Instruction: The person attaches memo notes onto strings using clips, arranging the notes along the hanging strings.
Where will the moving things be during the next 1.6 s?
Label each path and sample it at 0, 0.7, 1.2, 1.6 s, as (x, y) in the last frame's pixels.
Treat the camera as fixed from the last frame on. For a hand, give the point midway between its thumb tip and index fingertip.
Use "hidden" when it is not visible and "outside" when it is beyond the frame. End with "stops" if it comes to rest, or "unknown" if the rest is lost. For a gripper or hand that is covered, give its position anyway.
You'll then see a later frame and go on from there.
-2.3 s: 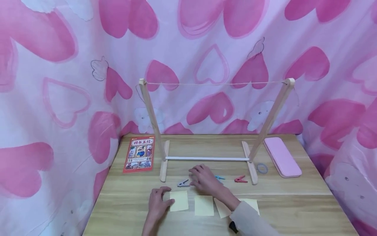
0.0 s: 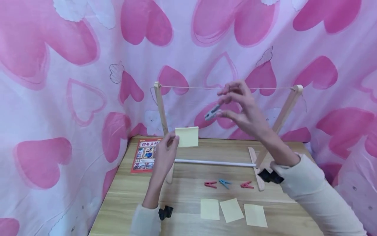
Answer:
yellow memo note: (187, 136) (187, 108) (186, 103) (185, 102)
gray clothespin: (212, 113) (195, 82) (191, 82) (187, 85)
left hand: (179, 137) (177, 108) (177, 101) (176, 101)
right hand: (219, 110) (198, 76) (193, 75) (189, 79)

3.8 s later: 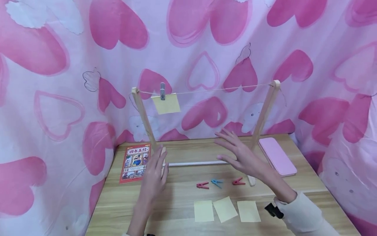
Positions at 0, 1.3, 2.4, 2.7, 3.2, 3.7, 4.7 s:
yellow memo note: (204, 211) (204, 211) (196, 201) (197, 199) (196, 177) (196, 148) (195, 107)
red clothespin: (203, 186) (203, 186) (204, 178) (208, 175) (214, 157) (212, 128) (200, 87)
left hand: (168, 158) (199, 205) (192, 198) (191, 194) (188, 174) (188, 146) (186, 103)
right hand: (216, 151) (212, 174) (207, 179) (209, 175) (217, 157) (216, 126) (203, 77)

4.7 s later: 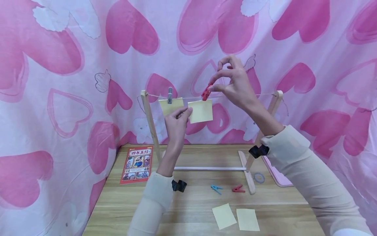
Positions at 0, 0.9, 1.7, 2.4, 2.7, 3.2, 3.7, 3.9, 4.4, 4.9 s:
yellow memo note: (224, 216) (224, 216) (224, 216) (224, 216) (224, 216) (224, 216) (224, 216) (226, 215) (223, 217) (218, 209)
red clothespin: (207, 92) (201, 96) stops
left hand: (192, 108) (192, 106) (192, 110) (192, 124) (185, 148) (204, 198) (213, 207) (217, 211) (217, 220) (213, 215)
right hand: (210, 84) (202, 91) (204, 90) (221, 149) (237, 162) (243, 174) (243, 176) (235, 181) (222, 187) (221, 186)

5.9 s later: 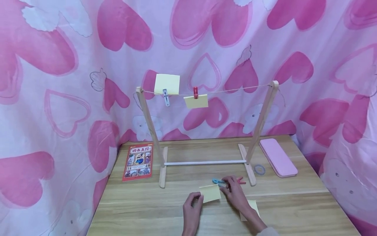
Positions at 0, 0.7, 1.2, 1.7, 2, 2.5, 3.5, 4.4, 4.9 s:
yellow memo note: (210, 193) (212, 183) (214, 155) (222, 123) (225, 108) (224, 102) (224, 104) (222, 89) (222, 89)
blue clothespin: (219, 182) (231, 171) (245, 140) (242, 106) (232, 86) (225, 87) (225, 96) stops
left hand: (203, 196) (204, 183) (205, 157) (213, 125) (216, 110) (214, 105) (218, 112) (217, 174) (240, 203)
right hand: (222, 186) (234, 170) (251, 139) (248, 101) (236, 79) (227, 79) (238, 88) (254, 154) (250, 169)

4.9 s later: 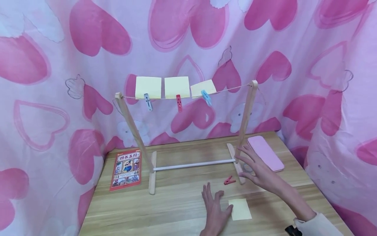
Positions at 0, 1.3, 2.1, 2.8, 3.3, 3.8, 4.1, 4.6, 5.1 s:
yellow memo note: (240, 209) (235, 207) (228, 201) (224, 183) (224, 156) (235, 106) (232, 101) stops
red clothespin: (229, 181) (229, 181) (229, 181) (238, 160) (250, 139) (247, 93) (242, 84) (237, 85) (234, 89)
left hand: (230, 202) (232, 210) (224, 200) (217, 181) (217, 156) (226, 107) (223, 100) stops
right hand: (237, 167) (229, 181) (231, 182) (243, 161) (257, 140) (253, 90) (248, 81) (241, 83) (237, 88)

